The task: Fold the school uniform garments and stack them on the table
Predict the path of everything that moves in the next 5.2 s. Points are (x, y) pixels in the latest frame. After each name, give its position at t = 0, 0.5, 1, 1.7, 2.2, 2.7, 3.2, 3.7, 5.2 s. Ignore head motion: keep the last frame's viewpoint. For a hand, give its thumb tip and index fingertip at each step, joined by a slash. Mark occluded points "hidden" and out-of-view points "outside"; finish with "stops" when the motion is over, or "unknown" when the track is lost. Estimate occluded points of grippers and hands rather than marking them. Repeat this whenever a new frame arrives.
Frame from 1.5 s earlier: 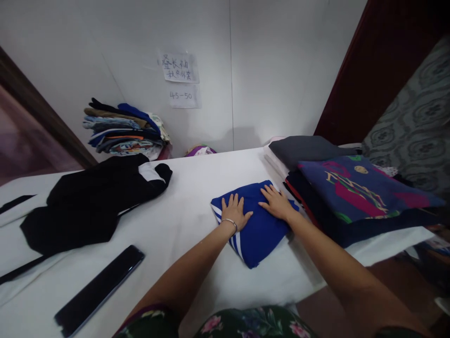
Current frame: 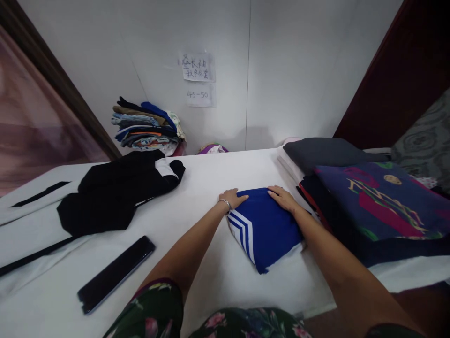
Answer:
left hand: (248, 196)/(239, 191) (246, 191)/(241, 198) (249, 191)/(247, 184) (257, 209)/(252, 197) (258, 208)/(254, 195) (277, 270)/(272, 237) (276, 272)/(274, 242) (236, 207)/(232, 205) (231, 203)/(232, 205)
right hand: (269, 192)/(266, 189) (269, 192)/(267, 188) (268, 193)/(266, 188) (269, 195)/(271, 186) (277, 200)/(281, 190) (278, 197)/(282, 189) (291, 214)/(290, 204) (314, 248)/(311, 249) (283, 227)/(280, 223)

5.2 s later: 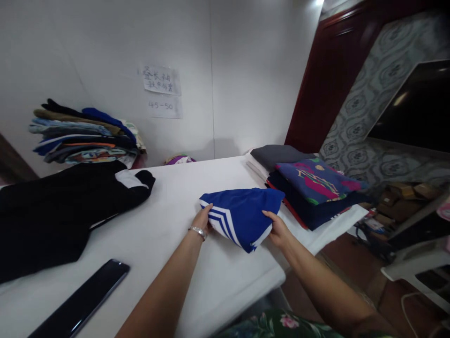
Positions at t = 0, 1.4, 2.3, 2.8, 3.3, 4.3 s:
blue jacket with white stripes: (242, 215) (312, 173) (317, 175) (317, 175) (317, 175) hidden
left hand: (214, 203)/(215, 205) (286, 159)/(281, 162) (261, 215)/(258, 217) (255, 229)/(254, 226) (256, 229)/(254, 227) unknown
right hand: (261, 213)/(259, 210) (332, 183)/(332, 180) (310, 174)/(313, 158) (292, 174)/(292, 167) (282, 172)/(283, 164) (227, 220)/(224, 214)

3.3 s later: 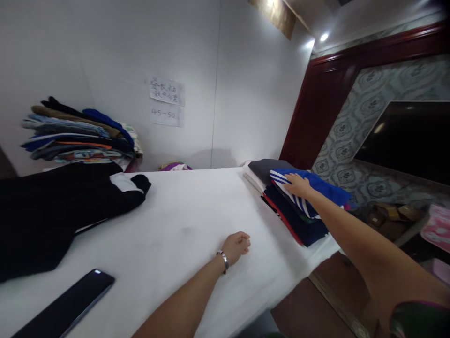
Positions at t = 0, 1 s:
right hand: (279, 185)/(280, 178) (222, 232)/(220, 226)

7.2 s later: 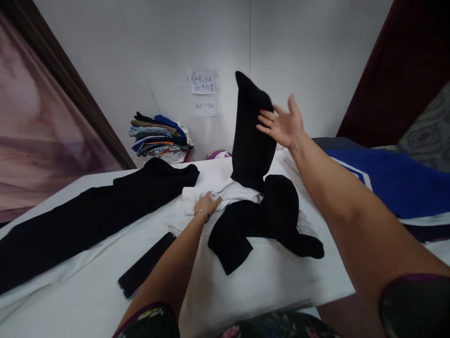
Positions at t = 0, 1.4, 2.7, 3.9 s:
white zip hoodie with black sleeves: (246, 202) (260, 229) (271, 231) (250, 200)
left hand: (221, 198)/(214, 196) (194, 209)/(192, 210) (250, 217)/(245, 207) (234, 180)/(230, 177)
right hand: (283, 97)/(267, 107) (341, 230)/(343, 223) (356, 228)/(359, 206) (317, 156)/(319, 145)

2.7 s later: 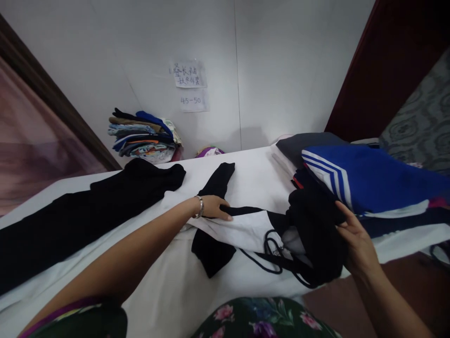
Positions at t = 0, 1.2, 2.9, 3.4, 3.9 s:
white zip hoodie with black sleeves: (253, 231) (233, 201) hidden (256, 157) (230, 214)
left hand: (233, 218)/(230, 208) (216, 182)/(213, 178) unknown
right hand: (331, 225)/(336, 202) (297, 155)/(300, 143) unknown

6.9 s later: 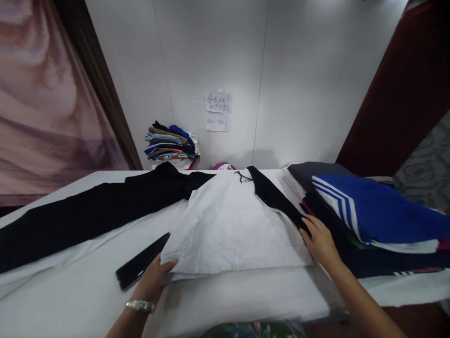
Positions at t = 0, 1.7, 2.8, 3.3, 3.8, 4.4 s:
white zip hoodie with black sleeves: (233, 225) (230, 235) hidden (230, 231) stops
left hand: (180, 258)/(178, 245) (178, 259)/(180, 256) unknown
right hand: (303, 230)/(301, 220) (314, 240)/(309, 232) (254, 230)/(254, 221) stops

